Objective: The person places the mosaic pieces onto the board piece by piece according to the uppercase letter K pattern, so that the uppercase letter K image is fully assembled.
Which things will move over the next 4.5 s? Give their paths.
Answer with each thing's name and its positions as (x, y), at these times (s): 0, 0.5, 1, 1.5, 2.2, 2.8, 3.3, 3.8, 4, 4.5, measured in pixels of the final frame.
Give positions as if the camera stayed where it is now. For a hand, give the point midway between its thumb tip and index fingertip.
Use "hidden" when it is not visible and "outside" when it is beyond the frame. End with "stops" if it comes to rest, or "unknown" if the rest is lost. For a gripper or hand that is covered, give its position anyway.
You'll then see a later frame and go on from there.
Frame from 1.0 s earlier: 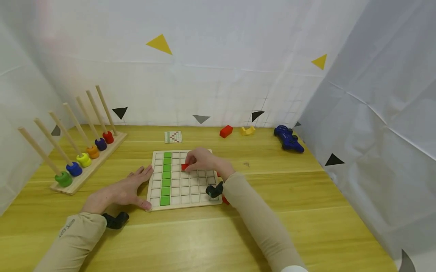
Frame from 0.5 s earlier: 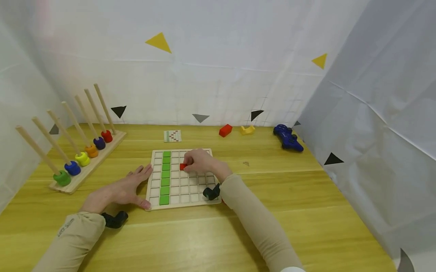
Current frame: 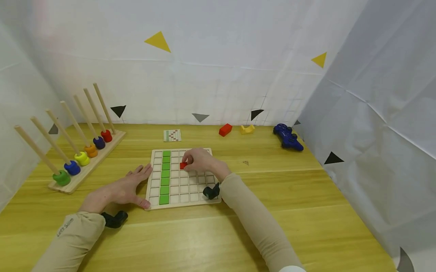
red square mosaic tile: hidden hidden hidden (220, 173) (220, 172) (219, 172) (219, 172) (219, 172) (219, 172) (200, 162)
right hand: (188, 167) (187, 168) (190, 164) (217, 165) (225, 172) (224, 173) (225, 173) (225, 174) (225, 173) (206, 164)

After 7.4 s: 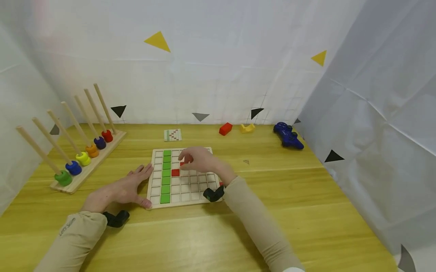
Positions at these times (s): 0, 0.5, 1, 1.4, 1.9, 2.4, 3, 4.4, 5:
red square mosaic tile: (232, 189) (232, 189) (232, 189) (232, 189) (231, 183) (230, 182) (230, 178) (184, 180) (184, 179)
right hand: (185, 165) (220, 168) (235, 180) (235, 188) (236, 183) (236, 183) (235, 179) (191, 182) (191, 181)

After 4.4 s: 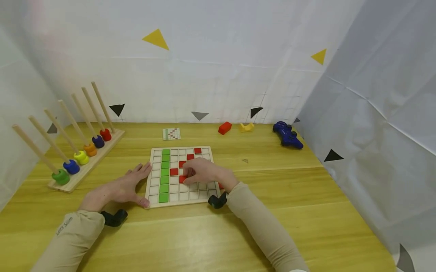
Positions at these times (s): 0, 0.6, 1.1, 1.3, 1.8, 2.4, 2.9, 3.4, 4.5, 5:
red square mosaic tile: (221, 187) (221, 187) (221, 187) (221, 187) (221, 187) (222, 184) (222, 182) (223, 182) (198, 173) (193, 187)
right hand: (189, 182) (190, 181) (190, 174) (199, 170) (226, 177) (226, 183) (227, 183) (228, 182) (204, 177) (199, 188)

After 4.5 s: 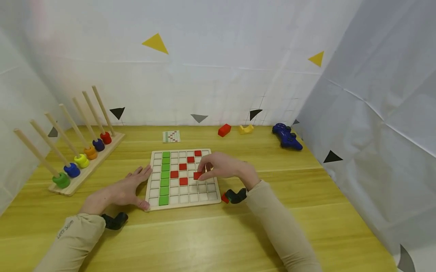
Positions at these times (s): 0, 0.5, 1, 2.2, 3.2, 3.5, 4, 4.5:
red square mosaic tile: (198, 175) (193, 189) stops
right hand: (204, 179) (199, 190) (200, 190) (203, 185) (233, 191) (231, 195) (231, 197) (234, 192)

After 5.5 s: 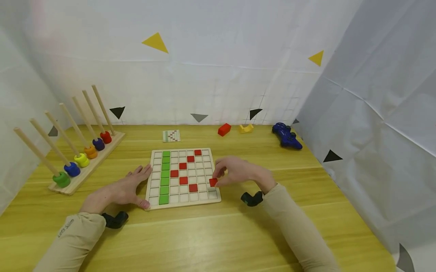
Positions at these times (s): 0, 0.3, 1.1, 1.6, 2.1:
red square mosaic tile: (213, 182) (206, 190) (203, 195) stops
right hand: (219, 184) (212, 192) (210, 196) stops

